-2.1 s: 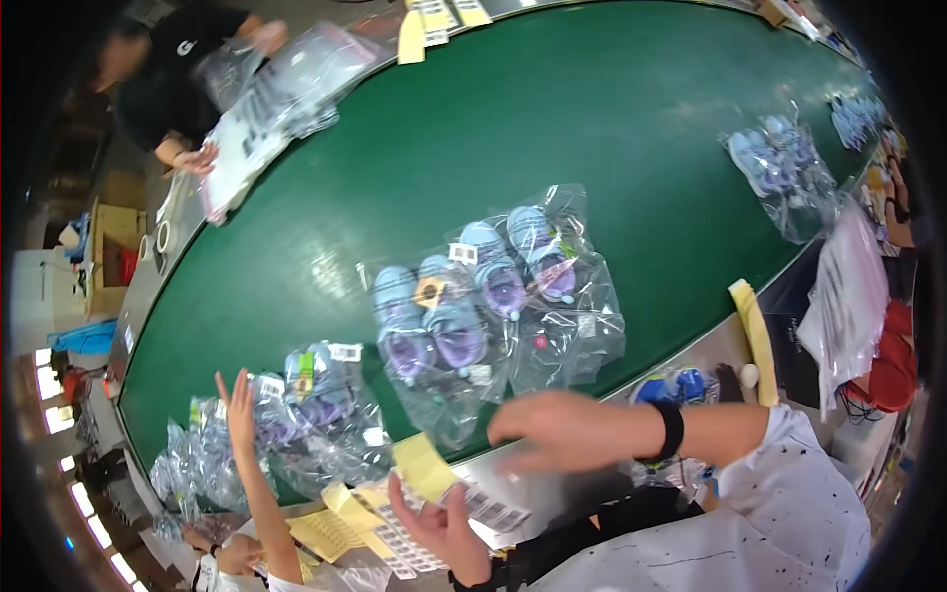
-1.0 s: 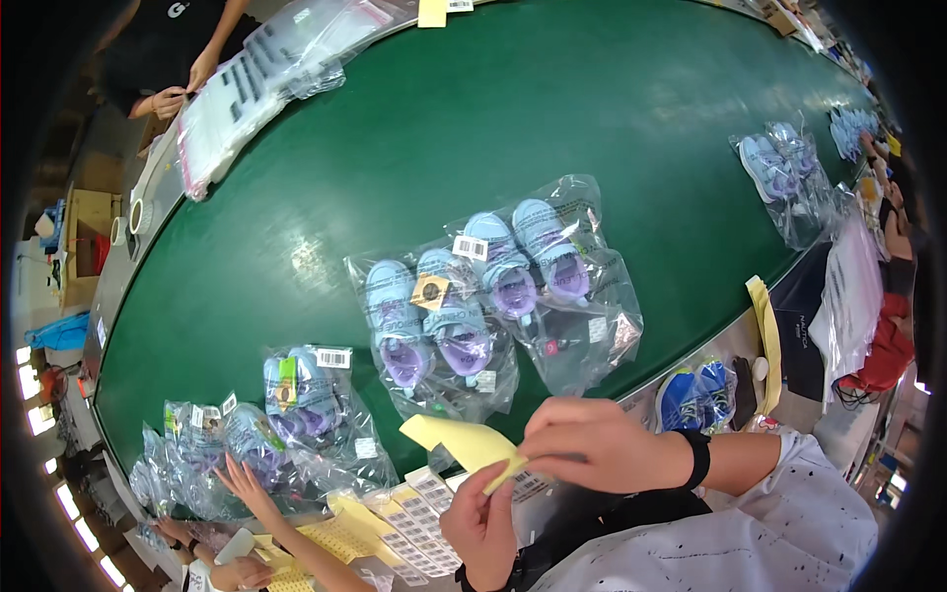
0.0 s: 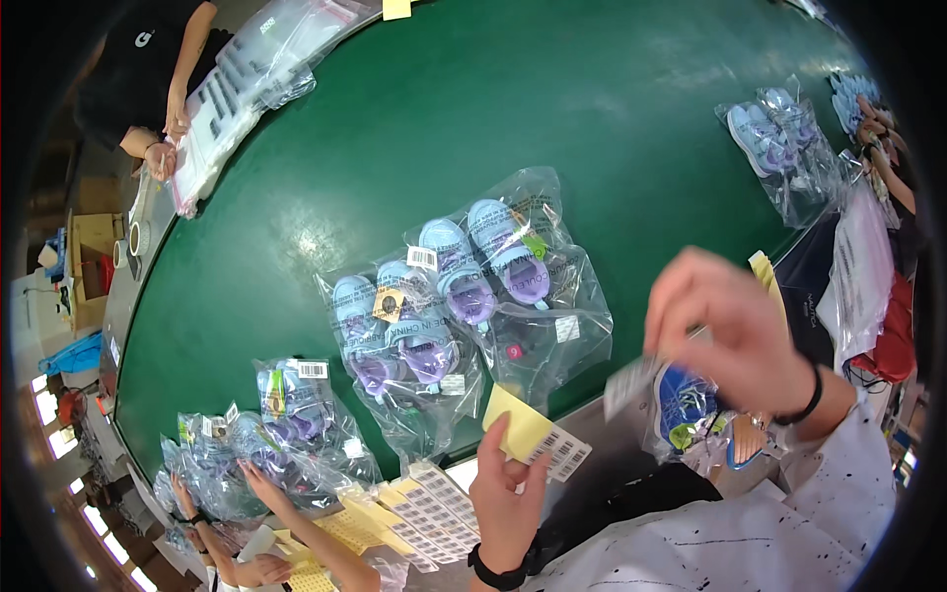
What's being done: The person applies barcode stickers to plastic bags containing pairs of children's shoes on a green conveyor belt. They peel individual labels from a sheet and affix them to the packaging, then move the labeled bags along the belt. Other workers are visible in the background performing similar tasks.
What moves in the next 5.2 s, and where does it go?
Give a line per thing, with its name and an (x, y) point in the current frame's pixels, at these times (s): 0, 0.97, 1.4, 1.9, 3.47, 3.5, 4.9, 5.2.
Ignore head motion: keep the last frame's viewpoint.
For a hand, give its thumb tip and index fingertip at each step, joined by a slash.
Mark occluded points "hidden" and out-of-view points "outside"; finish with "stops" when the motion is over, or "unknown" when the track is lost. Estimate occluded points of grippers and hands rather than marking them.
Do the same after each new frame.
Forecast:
yellow label backing strip: (530, 432) (624, 424) (628, 430) (627, 429) (660, 390) (656, 386) (643, 342) (649, 336)
bagged light blue shoes with green tag: (513, 281) (510, 273) (508, 276) (530, 268) stops
bagged light blue shoes with green and brown tags: (765, 152) (765, 152) (765, 152) (765, 152) (721, 165) (710, 170) (613, 229) (621, 224)
white barcode sticker: (629, 385) (526, 113) (536, 117) (565, 140) (607, 160) stops
left hand: (545, 459)/(504, 421) (641, 466)/(630, 437) (649, 462)/(637, 432) (641, 458)/(631, 433) (663, 405)/(648, 379) (657, 402)/(641, 376) (657, 360)/(625, 330) (663, 356)/(635, 324)
right hand: (667, 353)/(671, 349) (555, 178)/(554, 139) (570, 172)/(563, 134) (578, 146)/(579, 146) (716, 180)/(714, 166) (703, 193)/(699, 179) (598, 138)/(599, 141) (600, 156)/(589, 142)

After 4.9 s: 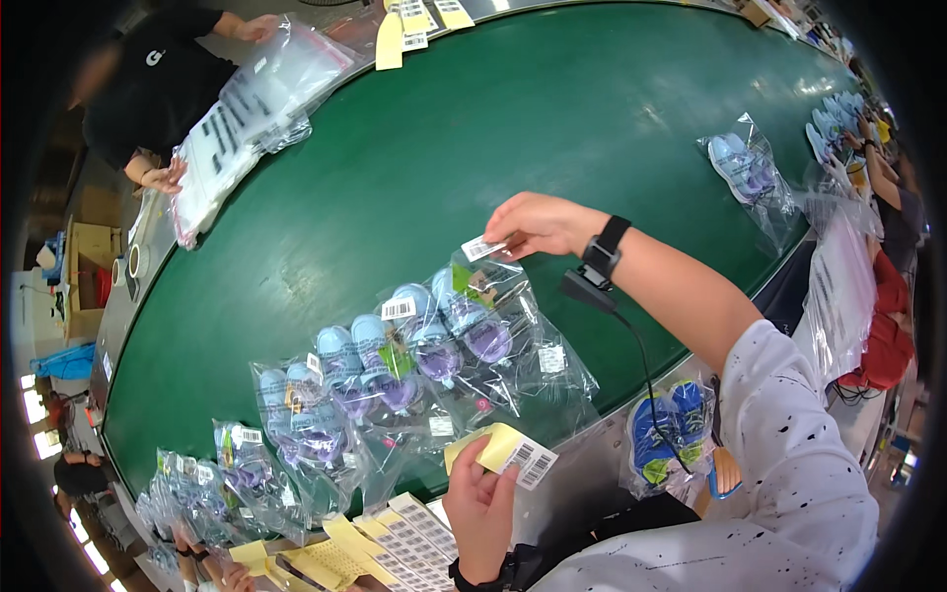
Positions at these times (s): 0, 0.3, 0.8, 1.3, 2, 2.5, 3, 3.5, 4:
yellow label backing strip: (502, 451) (513, 444) (517, 388) (502, 415) (523, 438) (525, 434) (525, 420) (546, 406) (569, 374)
bagged light blue shoes with green and brown tags: (481, 340) (491, 333) (433, 335) stops
bagged light blue and purple shoes: (747, 175) (747, 175) (751, 172) (691, 203) (565, 281) (565, 281) (565, 281) (547, 280) (500, 290)
white barcode sticker: (482, 246) (464, 248) (434, 253) stops
white barcode sticker: hidden hidden hidden hidden hidden hidden (561, 197) (527, 205) (490, 228)
left hand: (514, 469)/(485, 439) (527, 464)/(500, 432) (511, 393)/(503, 367) (495, 426)/(481, 399) (529, 441)/(523, 426) (535, 441)/(516, 417) (532, 434)/(499, 403) (553, 419)/(522, 385) (586, 396)/(561, 358)
right hand: (487, 235)/(490, 235) (489, 254)/(485, 235) (716, 169)/(719, 161) (674, 200)/(667, 191) (558, 430)/(556, 425) (553, 428)/(554, 423) (576, 193)/(582, 189) (568, 184)/(566, 169) (764, 175)/(767, 166)

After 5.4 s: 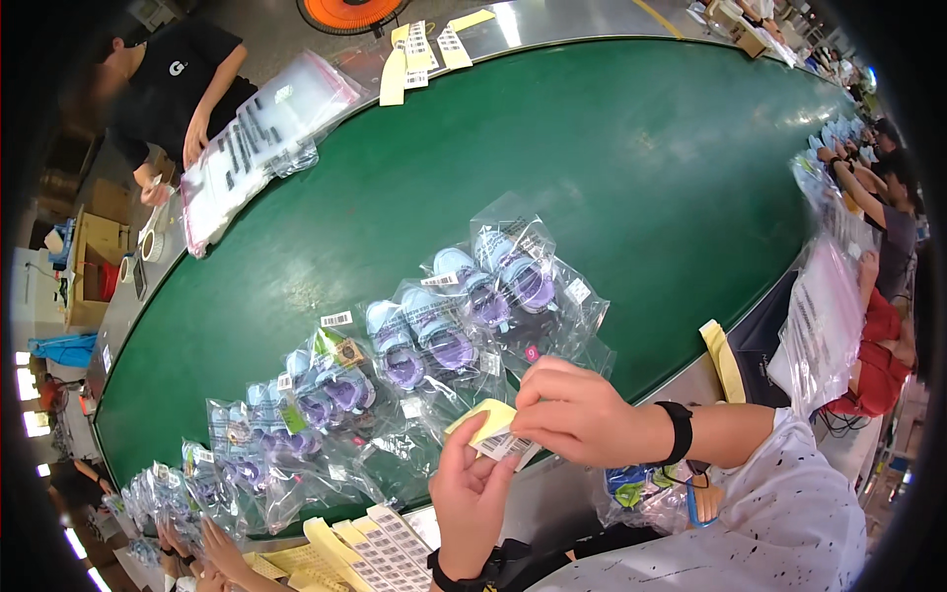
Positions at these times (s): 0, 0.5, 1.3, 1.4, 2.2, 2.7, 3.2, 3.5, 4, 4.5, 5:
yellow label backing strip: (490, 426) (487, 430) (483, 388) (491, 380) (573, 361) (584, 350) (581, 350) (584, 355) (556, 400) (541, 427) (526, 435)
bagged light blue shoes with green and brown tags: hidden (772, 184) (772, 184) (772, 184) (772, 184) (772, 184) (755, 177) (749, 188) (528, 279) (510, 283) (505, 292)
white barcode sticker: (500, 441) (503, 201) (497, 216) stops
white barcode sticker: hidden (508, 440) (515, 386) (528, 386) (575, 373) (607, 270) (760, 161) (724, 146) (606, 115) (560, 195) (545, 218)
left hand: (509, 454)/(480, 415) (501, 449)/(468, 415) (498, 401)/(492, 378) (514, 396)/(507, 371) (566, 378)/(554, 350) (584, 352)/(562, 322) (588, 358)/(567, 333) (596, 365)/(576, 340) (584, 430)/(568, 403) (559, 463)/(547, 444) (547, 473)/(537, 454)
right hand: (526, 428)/(529, 423) (508, 193)/(514, 192) (527, 349)/(515, 334) (539, 371)/(526, 356) (605, 359)/(611, 350) (642, 246)/(645, 241) (749, 201)/(756, 170) (738, 193)/(734, 160) (610, 174)/(610, 136) (568, 230)/(566, 197) (552, 209)/(554, 210)

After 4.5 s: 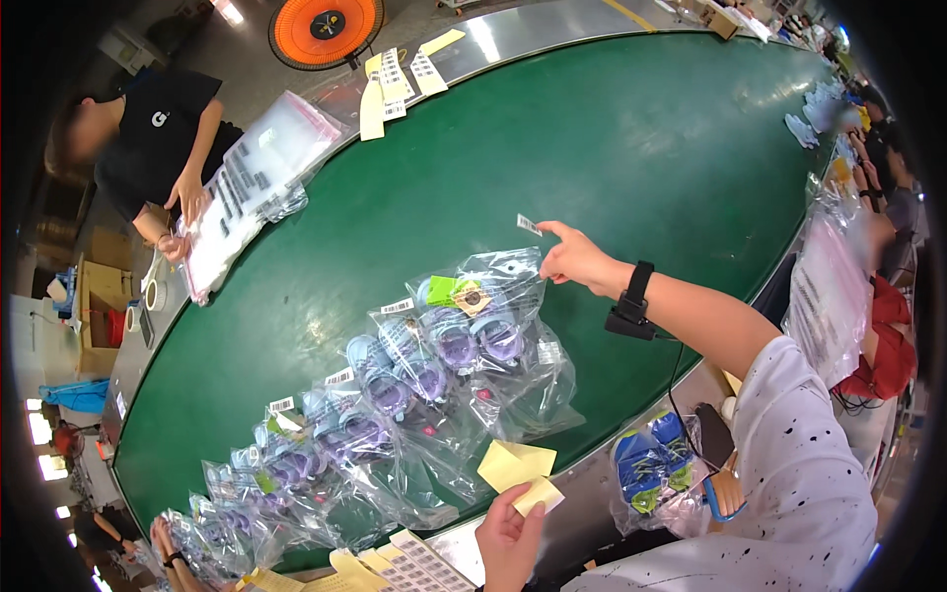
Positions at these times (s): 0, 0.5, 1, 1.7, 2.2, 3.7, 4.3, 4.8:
yellow label backing strip: (518, 474) (505, 480) (512, 479) (513, 500) (512, 495) outside outside hidden
bagged light blue shoes with green and brown tags: (482, 326) (480, 334) (477, 328) (428, 335) stops
white barcode sticker: (528, 225) (514, 252) (514, 259) (491, 267) stops
left hand: (538, 508)/(526, 489) (528, 517)/(518, 498) (537, 517)/(530, 504) (559, 524)/(548, 503) (551, 524)/(545, 499) outside (547, 568)/(551, 561) (513, 562)/(515, 558)
right hand: (540, 262)/(537, 225) (520, 242)/(523, 242) (531, 256)/(529, 233) (688, 580)/(689, 571) outside (699, 498)/(699, 489) (681, 495)/(681, 486) (670, 480)/(671, 478)

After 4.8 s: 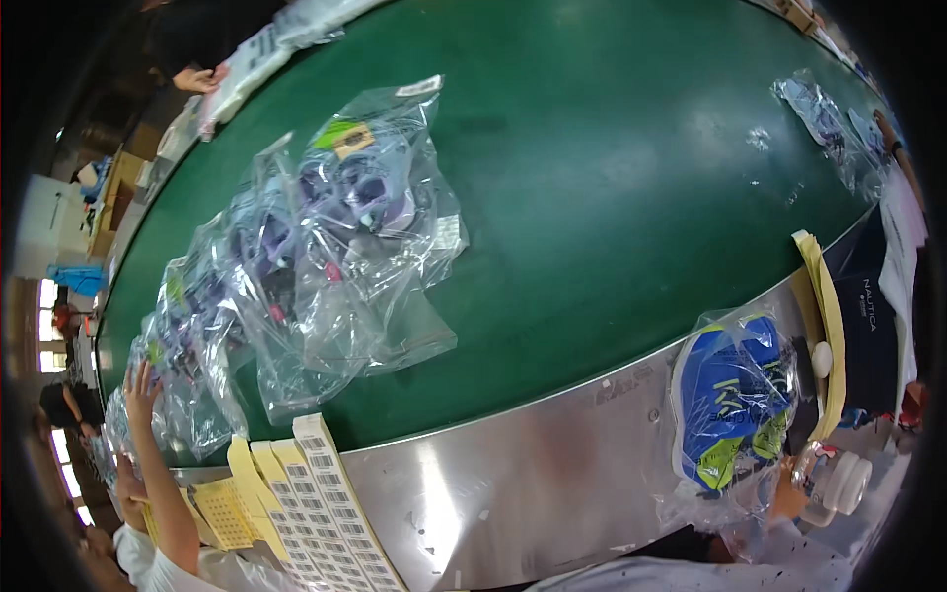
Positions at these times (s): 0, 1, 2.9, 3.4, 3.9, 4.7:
bagged royal blue and lime sneakers: (731, 404) (731, 404) (600, 400) (566, 413) (557, 417) (557, 417)
black pen: hidden hidden (741, 453) (777, 494) (757, 490) hidden
rubber-banded bundle of barcode label strips: (807, 439) (807, 439) (807, 439) (807, 439) (807, 439) (788, 536)
left hand: (449, 542)/(454, 538) (451, 571)/(453, 557) (659, 458)/(673, 422) (601, 473)/(627, 440) (750, 449)/(777, 413) (743, 496)/(755, 461)
right hand: (687, 501)/(686, 499) (667, 493)/(668, 485) (738, 479)/(740, 464) (769, 523)/(764, 514) (767, 498)/(750, 500) (776, 566)/(784, 568)

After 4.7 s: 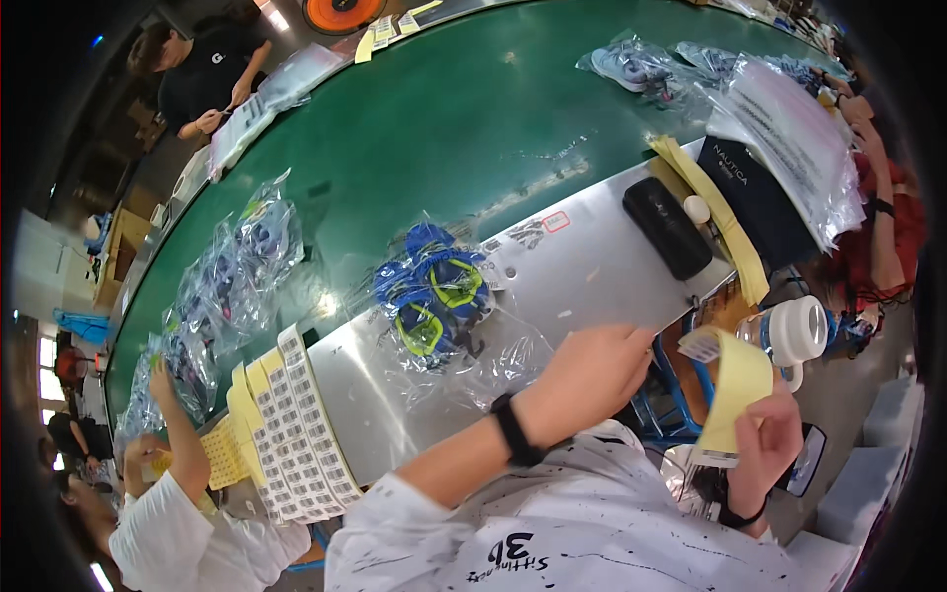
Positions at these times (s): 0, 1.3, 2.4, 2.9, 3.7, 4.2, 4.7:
rubber-banded bundle of barcode label strips: (732, 388) (564, 321) (583, 301) (612, 296) (634, 268) (608, 241) (611, 238)
left hand: (645, 353)/(645, 319) (541, 377)/(548, 345) (573, 386)/(566, 364) (399, 183)/(424, 147) (621, 373)/(632, 320) (599, 348)/(603, 300) (591, 339)/(601, 297)
right hand: (729, 418)/(736, 412) (572, 366)/(561, 334) (592, 345)/(588, 303) (635, 369)/(617, 350) (643, 373)/(644, 365) (642, 325)/(642, 315) (620, 329)/(623, 321)

